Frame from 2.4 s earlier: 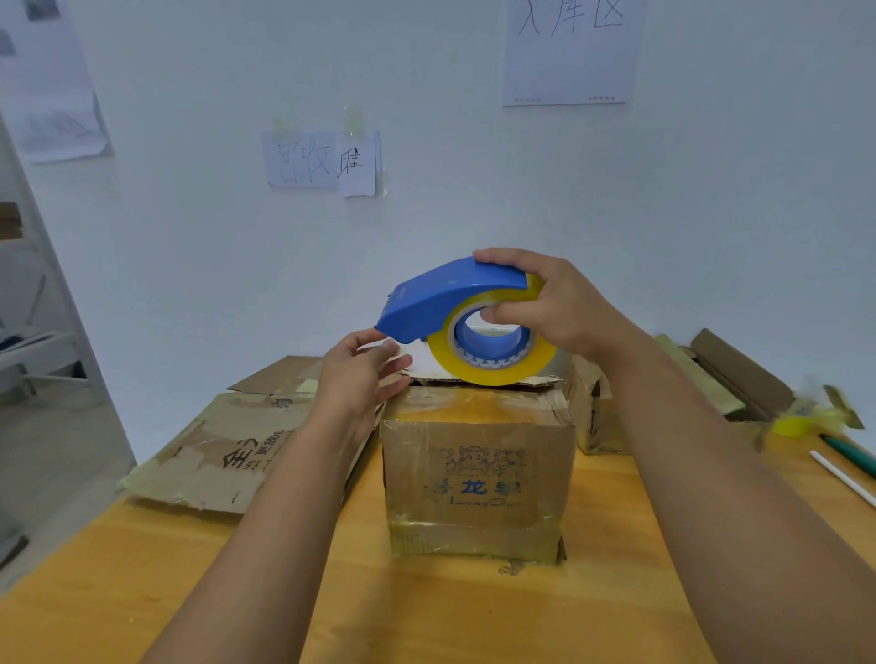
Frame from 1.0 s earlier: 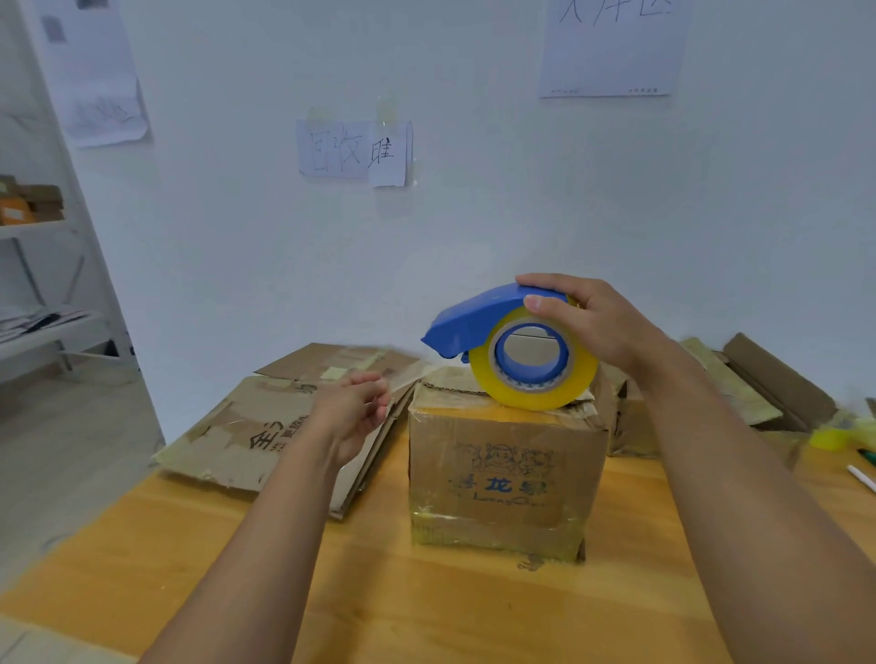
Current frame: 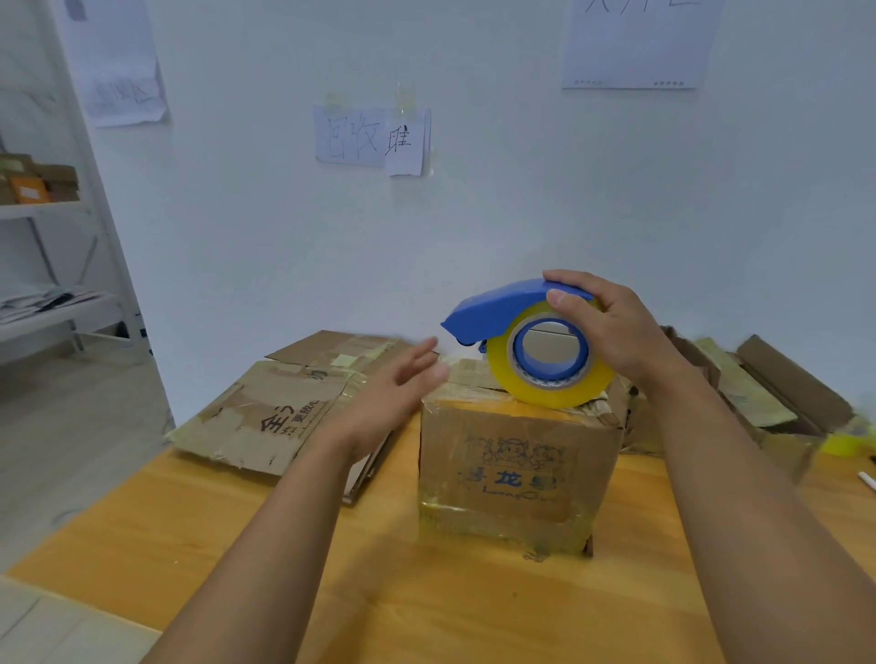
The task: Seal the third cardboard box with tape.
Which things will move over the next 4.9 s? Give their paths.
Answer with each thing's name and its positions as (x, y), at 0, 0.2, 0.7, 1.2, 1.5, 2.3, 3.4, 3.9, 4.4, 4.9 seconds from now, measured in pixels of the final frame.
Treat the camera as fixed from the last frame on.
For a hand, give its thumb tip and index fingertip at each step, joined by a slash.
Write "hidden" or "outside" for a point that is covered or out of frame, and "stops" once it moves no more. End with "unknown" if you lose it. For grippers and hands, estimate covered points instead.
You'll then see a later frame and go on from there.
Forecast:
blue tape dispenser with yellow tape roll: (537, 341) (537, 340) (546, 338) (553, 341) (566, 346) (577, 350) (638, 375) (643, 400) (654, 407) (670, 435)
taped cardboard box with blue logo: (515, 461) (515, 462) (528, 454) (527, 459) (529, 459) (531, 456) (548, 461) (549, 471) (550, 467) (553, 460)
left hand: (450, 368)/(446, 340) (483, 416)/(456, 346) (496, 385)/(477, 342) (491, 382)/(477, 345) (489, 372)/(479, 351) (486, 374)/(484, 377) (542, 383)/(539, 378) (551, 409)/(541, 391) (537, 399)/(540, 386) (612, 438)/(590, 402)
right hand: (552, 291)/(540, 273) (552, 290)/(543, 271) (558, 291)/(555, 269) (581, 287)/(567, 274) (574, 289)/(563, 281) (579, 290)/(569, 288) (651, 311)/(642, 304) (658, 354)/(651, 337) (662, 351)/(655, 343) (703, 395)/(692, 376)

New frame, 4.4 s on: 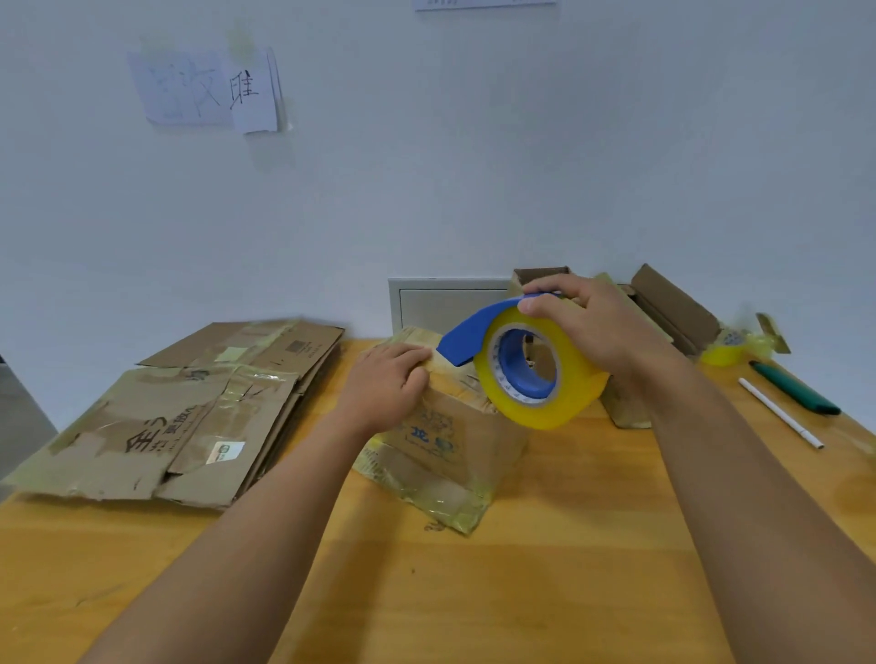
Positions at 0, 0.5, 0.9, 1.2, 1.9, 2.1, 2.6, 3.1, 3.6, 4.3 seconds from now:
blue tape dispenser with yellow tape roll: (521, 357) (538, 383) (519, 380) (540, 394) (545, 428) (559, 436) (553, 469) (558, 470) (532, 467) (513, 428)
taped cardboard box with blue logo: (443, 433) (441, 425) (432, 412) (434, 414) (433, 408) (437, 408) (437, 405) (435, 403) (436, 405) (401, 385)
left hand: (419, 365)/(430, 350) (490, 395)/(477, 358) (487, 402)/(467, 364) (483, 399)/(472, 355) (482, 412)/(484, 365) (480, 411)/(483, 367) (479, 394)/(494, 368) (508, 399)/(493, 372) (505, 403)/(491, 372) (432, 411)/(427, 361)
right hand: (522, 297)/(518, 289) (564, 338)/(555, 319) (546, 337)/(541, 318) (564, 355)/(558, 332) (570, 422)/(573, 382) (581, 435)/(593, 371) (564, 460)/(577, 398) (557, 455)/(574, 398) (512, 465)/(528, 416) (506, 409)/(547, 382)

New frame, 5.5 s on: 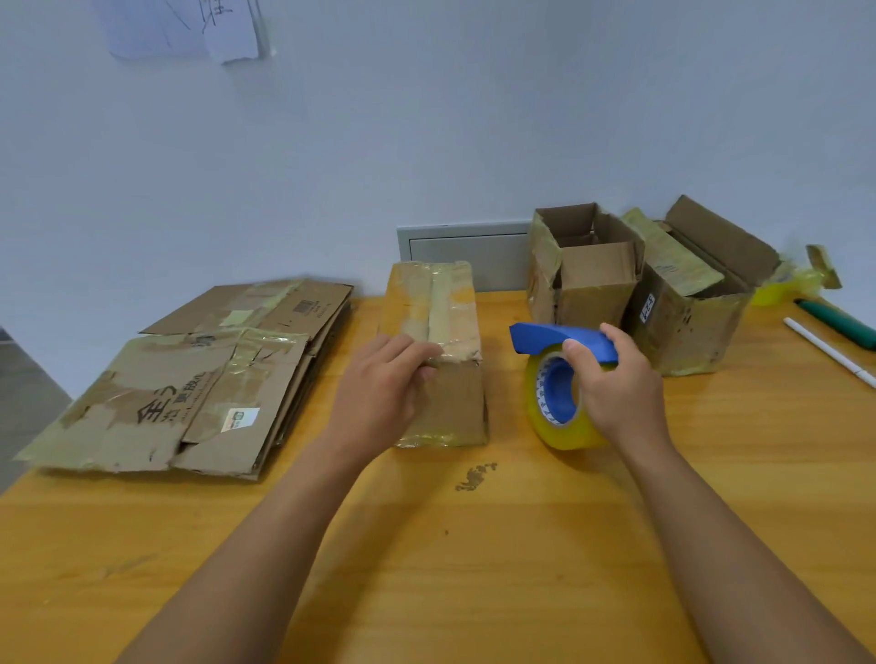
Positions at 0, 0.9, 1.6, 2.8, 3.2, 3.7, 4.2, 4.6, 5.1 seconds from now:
blue tape dispenser with yellow tape roll: (564, 379) (464, 277) (469, 291) (474, 285) (523, 306) (569, 350) (549, 357) (547, 351) (537, 353)
taped cardboard box with blue logo: (433, 356) (424, 369) (418, 376) (427, 372) (427, 372) (427, 372) (427, 372) (427, 372) (412, 367)
left hand: (426, 366)/(433, 355) (424, 362)/(422, 356) (429, 372)/(424, 348) (380, 300)/(382, 306) (378, 294)/(377, 302) (381, 325)/(369, 335) (376, 347)/(372, 354) (371, 343)/(366, 390) (355, 338)/(368, 325)
right hand: (572, 341)/(600, 325) (483, 257)/(521, 209) (504, 250)/(501, 217) (488, 230)/(516, 163) (539, 256)/(549, 204) (579, 314)/(571, 267) (564, 318)/(552, 278) (554, 306)/(543, 272) (534, 307)/(534, 274)

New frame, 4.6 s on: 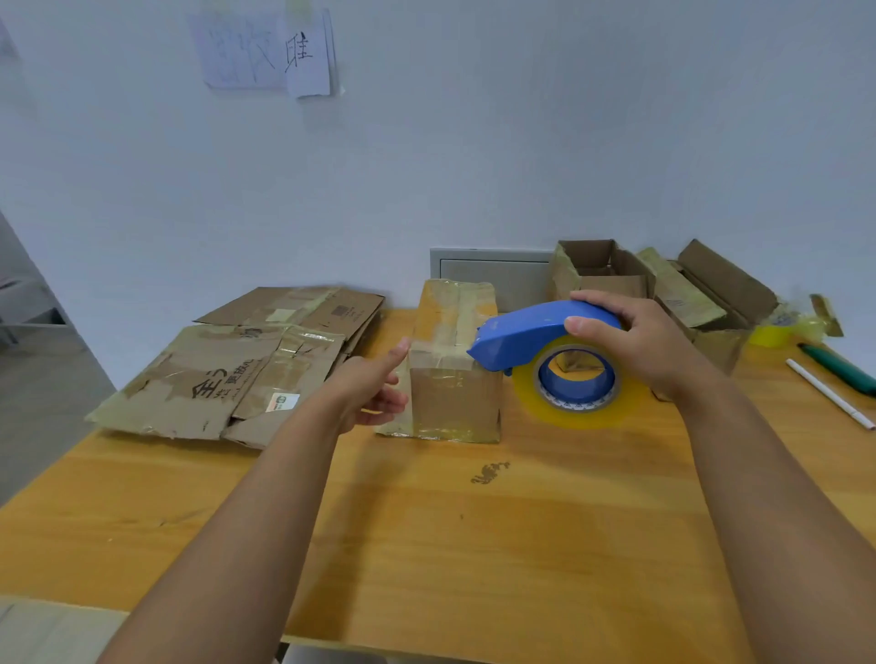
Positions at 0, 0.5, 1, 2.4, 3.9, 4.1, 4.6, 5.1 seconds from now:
blue tape dispenser with yellow tape roll: (564, 360) (555, 361) (528, 357) (586, 392) (541, 376) stops
taped cardboard box with blue logo: (453, 363) (449, 361) (442, 352) (457, 348) (451, 345) stops
left hand: (409, 343)/(399, 385) (397, 337)/(408, 327) (438, 385)/(439, 351) (477, 374)/(447, 358) (491, 359)/(458, 347) (485, 363)/(460, 348) (475, 353)/(458, 342) (472, 324)/(448, 352)
right hand: (573, 321)/(565, 293) (556, 321)/(557, 294) (537, 318)/(545, 295) (591, 377)/(582, 334) (538, 365)/(577, 350) stops

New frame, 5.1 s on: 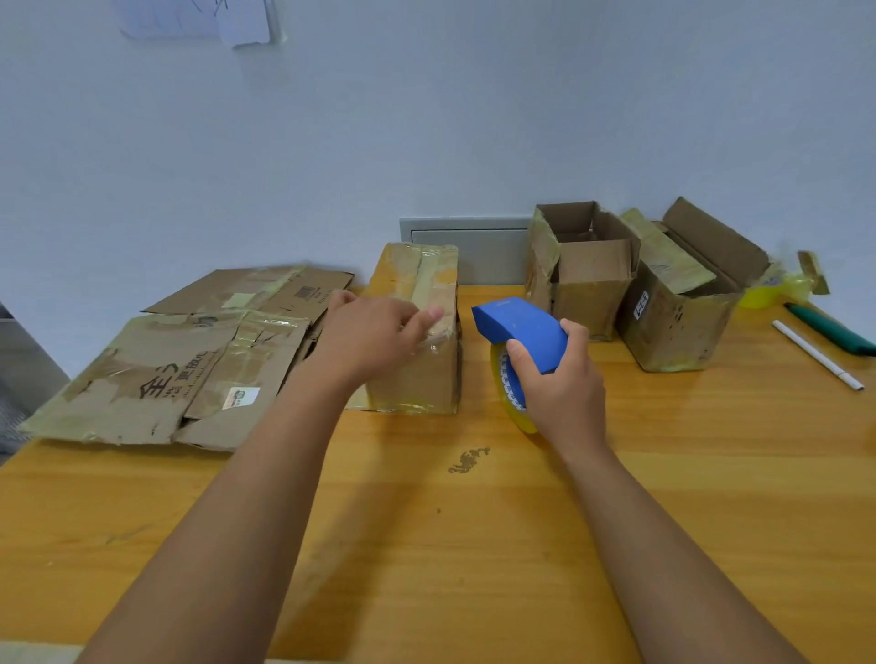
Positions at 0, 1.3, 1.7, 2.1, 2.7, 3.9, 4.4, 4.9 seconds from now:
blue tape dispenser with yellow tape roll: (519, 355) (521, 356) (524, 354) (493, 249) (445, 249) (445, 250) (451, 250) (465, 249)
left hand: (440, 302)/(417, 334) (429, 338)/(424, 309) (416, 331)/(411, 310) (432, 333)/(409, 325) (397, 333)/(399, 314) (377, 337)/(383, 309) (392, 349)/(387, 330) (410, 339)/(388, 314)
right hand: (514, 344)/(560, 325) (514, 344)/(562, 325) (518, 333)/(565, 314) (494, 232)/(548, 212) (438, 225)/(488, 205) (438, 217)/(484, 202) (443, 216)/(491, 203) (458, 210)/(503, 205)

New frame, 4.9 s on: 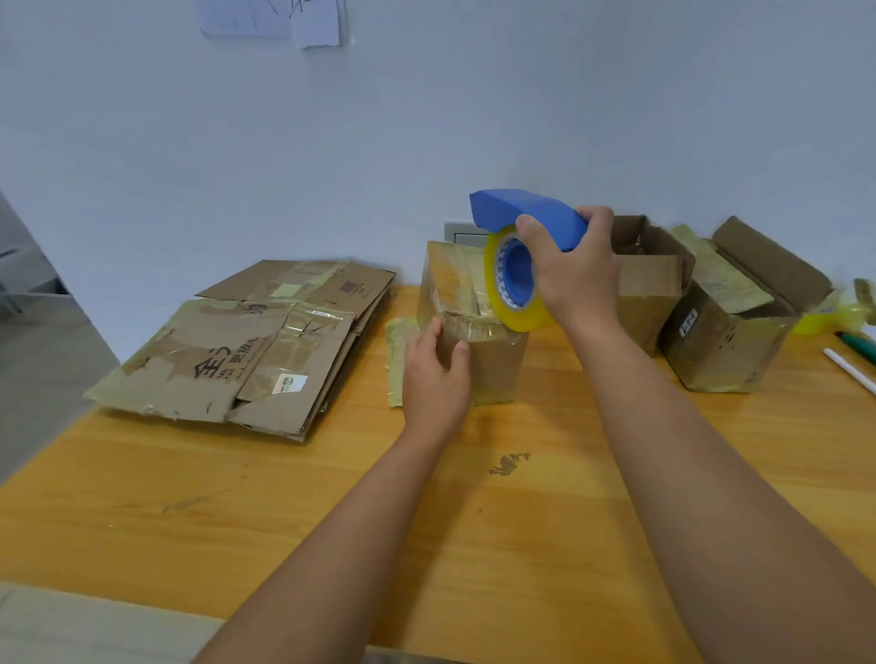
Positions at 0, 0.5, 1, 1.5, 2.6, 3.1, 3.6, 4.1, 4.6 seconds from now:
blue tape dispenser with yellow tape roll: (524, 255) (520, 255) (523, 255) (516, 253) (588, 368) (606, 366) (593, 367) (605, 366) (592, 366)
taped cardboard box with blue logo: (468, 326) (468, 327) (470, 326) (468, 328) (458, 317) (444, 322) (442, 321) stops
left hand: (460, 339)/(439, 314) (449, 351)/(434, 321) (463, 332)/(439, 324) (477, 335)/(459, 311) (479, 334)/(467, 310) (461, 315)/(456, 292) (538, 327)/(497, 287) (520, 304)/(488, 285) (513, 307)/(489, 299)
right hand: (524, 216)/(565, 214) (520, 222)/(562, 216) (523, 222)/(565, 217) (513, 226)/(560, 219) (587, 354)/(635, 342) (614, 348)/(649, 348) (592, 351)/(639, 343) (612, 346)/(651, 347) (589, 355)/(639, 346)

